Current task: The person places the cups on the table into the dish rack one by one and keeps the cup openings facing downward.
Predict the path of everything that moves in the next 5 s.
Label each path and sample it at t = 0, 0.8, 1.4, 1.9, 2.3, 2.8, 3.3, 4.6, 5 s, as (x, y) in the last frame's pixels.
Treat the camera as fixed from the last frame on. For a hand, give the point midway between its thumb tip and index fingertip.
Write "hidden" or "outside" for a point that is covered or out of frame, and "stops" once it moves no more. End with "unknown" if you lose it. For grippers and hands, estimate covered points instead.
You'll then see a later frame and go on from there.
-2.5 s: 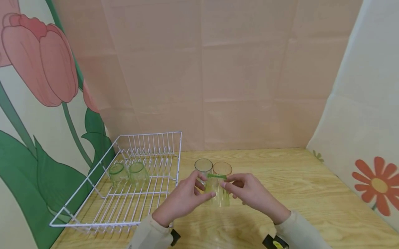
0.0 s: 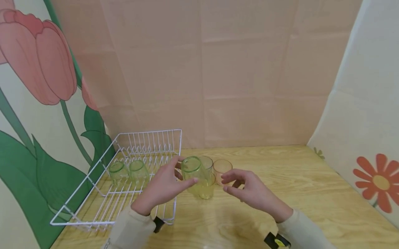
green glass cup: (193, 174) (159, 165) (160, 171) (161, 173) (161, 171) (162, 172) (161, 172) stops
left hand: (203, 170) (168, 163) (169, 167) (170, 167) (169, 166) (170, 167) (170, 167) (177, 166) (203, 192)
right hand: (232, 183) (231, 186) (228, 188) (228, 188) (230, 190) (230, 190) (230, 191) (233, 189) (230, 181)

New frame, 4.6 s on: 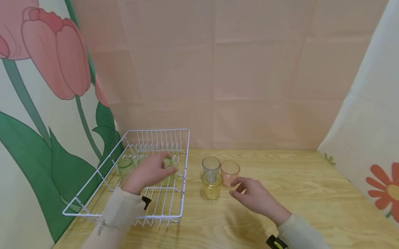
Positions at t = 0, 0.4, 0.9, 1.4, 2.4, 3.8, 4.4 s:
yellow glass cup: (212, 187) (212, 187) (212, 187) (212, 187) (215, 185) (220, 190) (220, 191)
left hand: (185, 165) (211, 192) (214, 194) (210, 184) (215, 175) (225, 184) (226, 188)
right hand: (239, 190) (237, 182) (232, 179) (229, 181) (234, 181) (238, 174) (236, 176)

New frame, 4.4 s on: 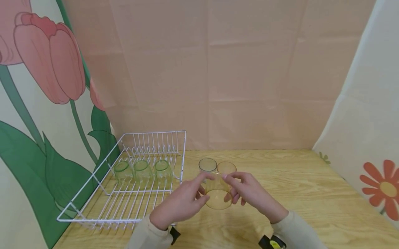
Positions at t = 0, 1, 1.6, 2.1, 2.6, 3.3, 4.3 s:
yellow glass cup: (218, 192) (216, 190) (214, 189) (214, 192) (214, 193) (213, 194) (201, 190)
left hand: (224, 189) (221, 181) (219, 182) (219, 184) (220, 187) (222, 189) (210, 187)
right hand: (234, 177) (231, 178) (229, 182) (230, 181) (228, 184) (228, 187) (226, 193)

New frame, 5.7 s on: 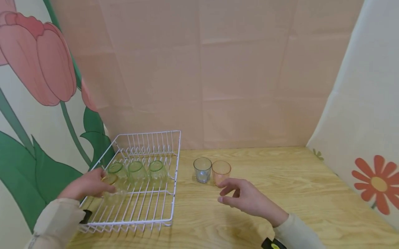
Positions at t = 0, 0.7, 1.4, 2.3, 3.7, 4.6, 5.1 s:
orange-pink glass cup: (221, 173) (221, 173) (221, 173) (221, 175) (222, 176) (219, 178) (210, 182)
left hand: (120, 185) (120, 193) (122, 185) (169, 167) (204, 180) (209, 175) (213, 174)
right hand: (228, 193) (229, 195) (237, 184) (240, 169) (241, 172) (238, 175) (230, 177)

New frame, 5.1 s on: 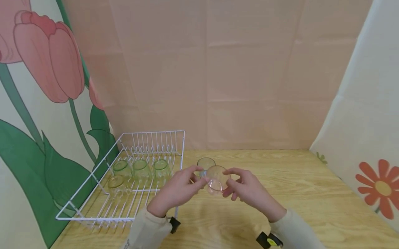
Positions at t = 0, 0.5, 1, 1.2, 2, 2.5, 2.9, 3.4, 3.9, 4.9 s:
orange-pink glass cup: (216, 180) (215, 181) (216, 180) (217, 180) (216, 183) (215, 183) (215, 181) (217, 182) (217, 185) (214, 189)
left hand: (218, 173) (220, 173) (219, 173) (220, 175) (219, 174) (218, 174) (220, 177) (221, 180) stops
right hand: (235, 177) (233, 178) (233, 171) (234, 169) (233, 171) (231, 173) (233, 171) (232, 172) (231, 176) (227, 182)

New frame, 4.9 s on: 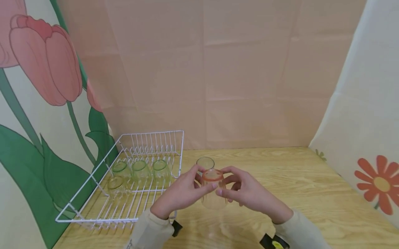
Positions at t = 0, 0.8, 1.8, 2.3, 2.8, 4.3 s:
orange-pink glass cup: (213, 188) (212, 189) (175, 181) (155, 181) (143, 186) (142, 188)
left hand: (223, 178) (222, 181) (185, 174) (163, 177) (151, 181) (149, 185)
right hand: (227, 181) (224, 184) (227, 187) (229, 187) (229, 188) (225, 190)

